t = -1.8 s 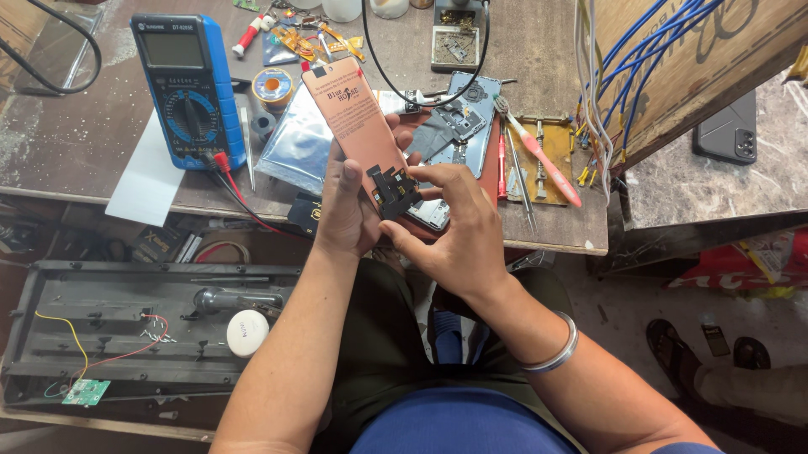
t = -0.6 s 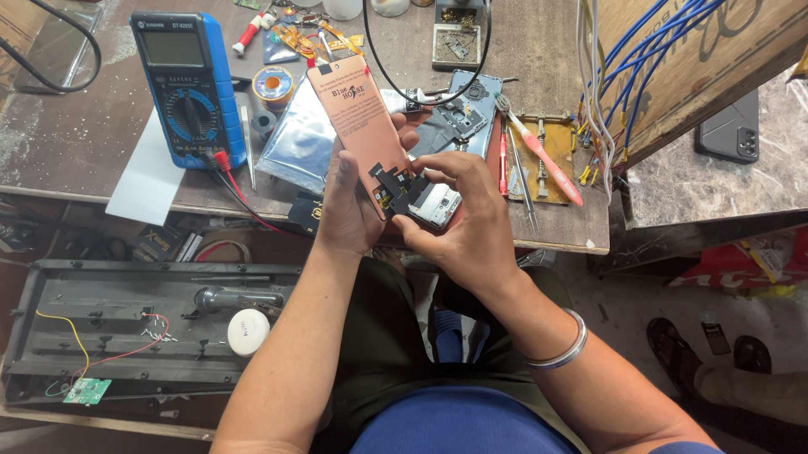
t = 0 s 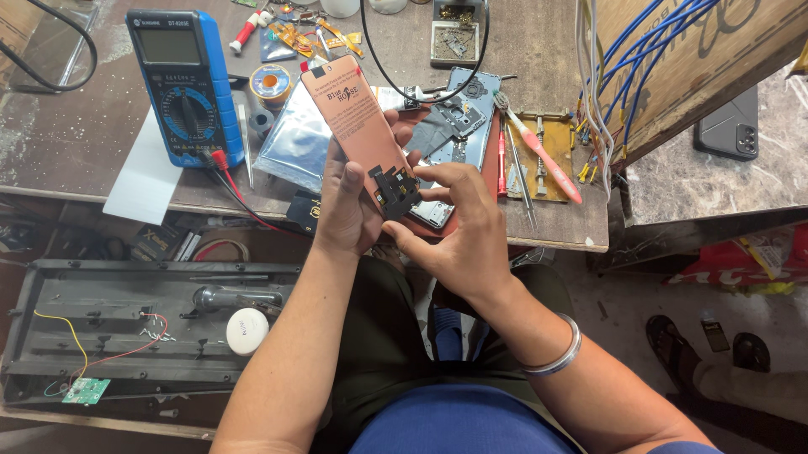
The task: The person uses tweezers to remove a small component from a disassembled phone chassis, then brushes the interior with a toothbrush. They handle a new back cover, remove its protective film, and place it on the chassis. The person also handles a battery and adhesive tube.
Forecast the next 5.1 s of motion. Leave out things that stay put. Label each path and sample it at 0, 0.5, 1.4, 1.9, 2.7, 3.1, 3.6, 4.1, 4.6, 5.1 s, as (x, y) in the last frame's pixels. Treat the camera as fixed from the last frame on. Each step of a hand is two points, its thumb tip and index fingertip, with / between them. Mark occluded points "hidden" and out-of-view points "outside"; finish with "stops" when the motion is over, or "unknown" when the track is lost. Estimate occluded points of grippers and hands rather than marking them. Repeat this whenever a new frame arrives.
right hand: (389, 223)/(418, 166) (400, 217)/(427, 161) (392, 225)/(420, 171) (406, 221)/(428, 161) (404, 222)/(426, 164) (396, 231)/(424, 176) (404, 225)/(426, 168) (393, 236)/(420, 185) (407, 227)/(427, 170) (396, 238)/(420, 185)

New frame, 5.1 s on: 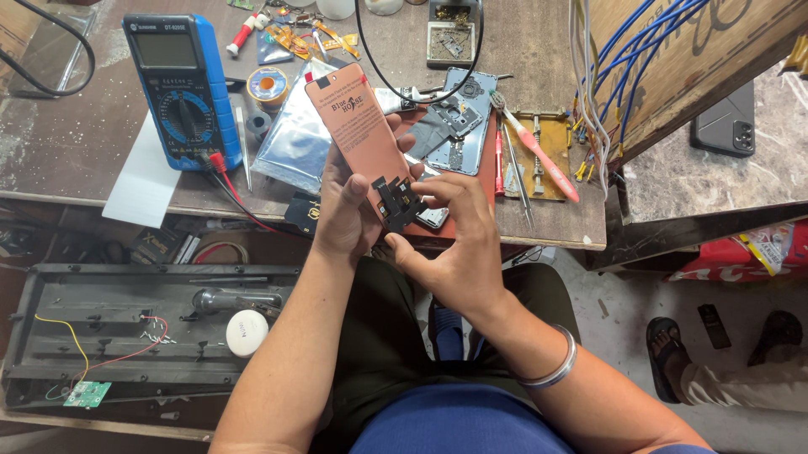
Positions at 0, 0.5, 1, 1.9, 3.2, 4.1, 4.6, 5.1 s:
copper-backed phone display panel: (362, 144) (359, 142) (363, 144) (363, 143) (372, 149) (393, 155) (381, 153) (380, 156)
clear printed protective film: (356, 130) (353, 128) (357, 130) (358, 130) (371, 134) (390, 140) (378, 138) (373, 138)
black flex cable: (395, 207) (399, 198) (401, 203) (400, 206) (377, 215) (397, 219) (384, 219) (382, 220)
left hand: (357, 180)/(369, 116) (357, 176)/(366, 113) (356, 179)/(367, 116) (363, 183)/(367, 115) (334, 170)/(384, 116) (372, 183)/(395, 127) (346, 170)/(388, 123) (340, 166)/(386, 133)
right hand: (394, 238)/(418, 185) (403, 228)/(425, 172) (402, 232)/(425, 175) (400, 237)/(425, 182) (396, 88)/(406, 88) (414, 88)/(424, 94) (401, 111)/(412, 107) (387, 166)/(393, 151)

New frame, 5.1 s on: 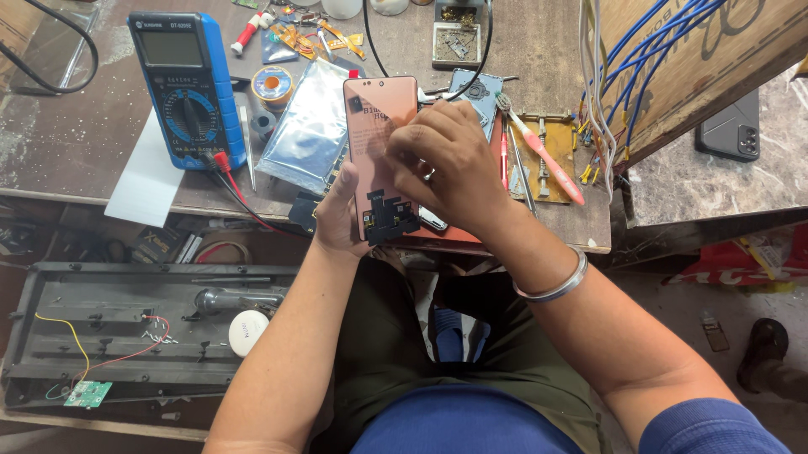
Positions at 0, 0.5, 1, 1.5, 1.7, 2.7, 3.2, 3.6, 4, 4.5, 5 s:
copper-backed phone display panel: (384, 156) (382, 156) (388, 152) (395, 151) (389, 152) (391, 149) (382, 146) (377, 146) (375, 142) (392, 136) (390, 139)
clear printed protective film: (377, 139) (377, 163) (385, 153) (385, 145) (381, 158) (390, 200) (388, 154) (381, 163) (381, 172) (392, 130) (392, 124)
black flex cable: (385, 221) (378, 218) (377, 214) (380, 209) (377, 209) (380, 208) (376, 206) (374, 206) (382, 205) (388, 194) (385, 199)
left hand: (344, 167)/(390, 134) (333, 156)/(392, 139) (337, 146)/(401, 139) (348, 135)/(407, 130) (342, 137)/(402, 139) (348, 142)/(407, 127) (337, 139)/(401, 129) (334, 142)/(396, 119) (332, 148)/(393, 114) (342, 133)/(409, 122) (347, 136)/(411, 124)
right hand: (392, 167)/(398, 152) (415, 190)/(417, 176) (418, 179)/(424, 166) (406, 154)/(402, 142) (404, 178)/(402, 169) (421, 211)/(416, 204) (412, 181)/(421, 136) (409, 177)/(416, 169) (407, 182)/(413, 172) (418, 146)/(421, 145) (417, 145)/(419, 148)

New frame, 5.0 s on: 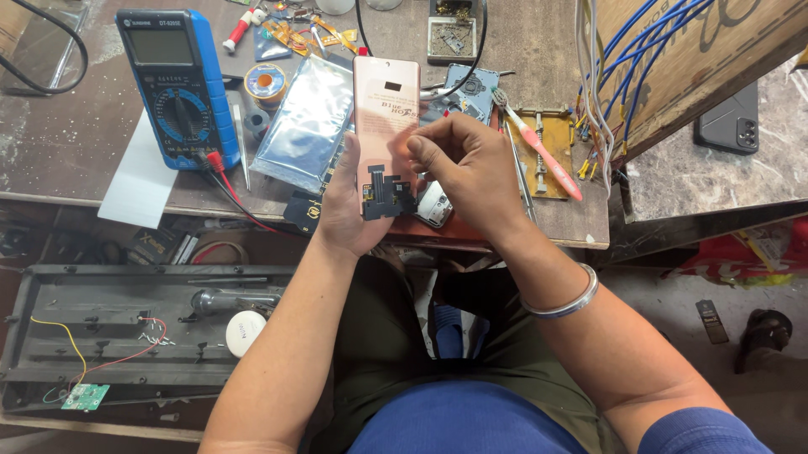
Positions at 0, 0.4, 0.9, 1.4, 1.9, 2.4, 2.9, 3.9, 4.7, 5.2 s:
copper-backed phone display panel: (386, 136) (383, 137) (382, 137) (380, 135) (378, 134) (380, 134) (382, 135) (380, 134) (372, 133) (366, 133)
clear printed protective film: (388, 121) (380, 123) (377, 134) (376, 119) (373, 129) (370, 120) (368, 122) (377, 115) (369, 114) (363, 118)
left hand: (342, 134)/(407, 121) (340, 133)/(400, 119) (339, 139)/(399, 113) (341, 137)/(407, 122) (334, 138)/(396, 111) (336, 139)/(397, 112) (339, 140)/(400, 114) (340, 139)/(407, 122) (329, 137)/(395, 114) (326, 140)/(388, 114)
right hand: (414, 142)/(415, 145) (401, 169)/(399, 146) (407, 170)/(410, 156) (402, 169)/(401, 153) (402, 176)/(400, 167) (400, 184)/(401, 178) (397, 190)/(395, 179) (397, 177)/(402, 161) (404, 175)/(426, 128) (378, 225)/(398, 182)

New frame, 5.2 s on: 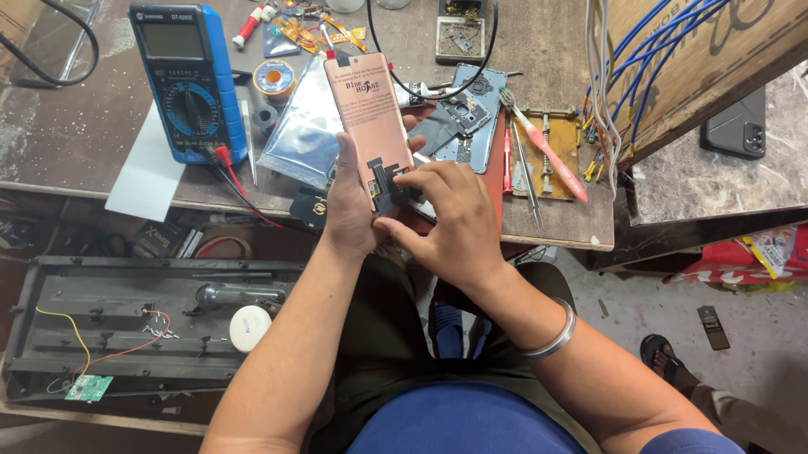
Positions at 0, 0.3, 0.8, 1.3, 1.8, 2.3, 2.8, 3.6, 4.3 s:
black flex cable: (384, 189) (384, 190) (390, 190) (397, 185) (400, 184) (403, 181) (409, 173) (443, 173) (666, 184)
left hand: (333, 137)/(395, 113) (335, 137)/(394, 111) (341, 136)/(401, 113) (344, 134)/(404, 111) (346, 133)/(405, 112) (345, 131)/(405, 111) (351, 133)/(408, 111) (331, 134)/(393, 110) (321, 135)/(381, 105)
right hand: (383, 223)/(404, 180) (396, 217)/(401, 193) (408, 216)/(407, 193) (419, 208)/(414, 189) (424, 204)/(418, 184) (426, 194)/(419, 179) (430, 175)/(425, 163) (466, 205)/(462, 186) (656, 194)/(665, 178)

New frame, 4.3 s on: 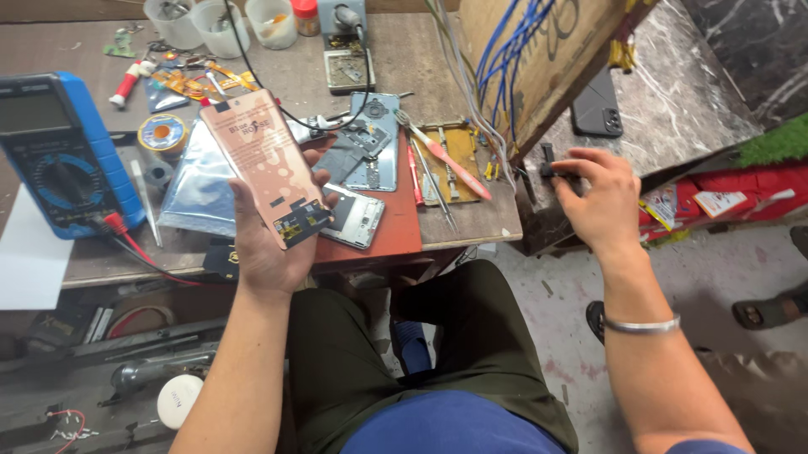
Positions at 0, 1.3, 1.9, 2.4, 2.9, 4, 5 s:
copper-backed phone display panel: (266, 168) (298, 170) (279, 167) (276, 166) (271, 164) (268, 164) (254, 166)
clear printed protective film: (259, 154) (292, 157) (284, 195) (304, 245) (306, 272) (331, 304) (580, 203)
left hand: (225, 182)/(287, 142) (256, 184)/(317, 149) (230, 180)/(302, 149) (231, 179)/(311, 149) (225, 181)/(299, 148) (219, 182)/(289, 143) (207, 182)/(272, 143)
right hand: (557, 179)/(560, 164) (308, 133)/(317, 134) (327, 217)/(330, 210) (355, 277)/(354, 267) (355, 309)/(358, 300) (383, 335)/(389, 327) (612, 190)/(620, 181)

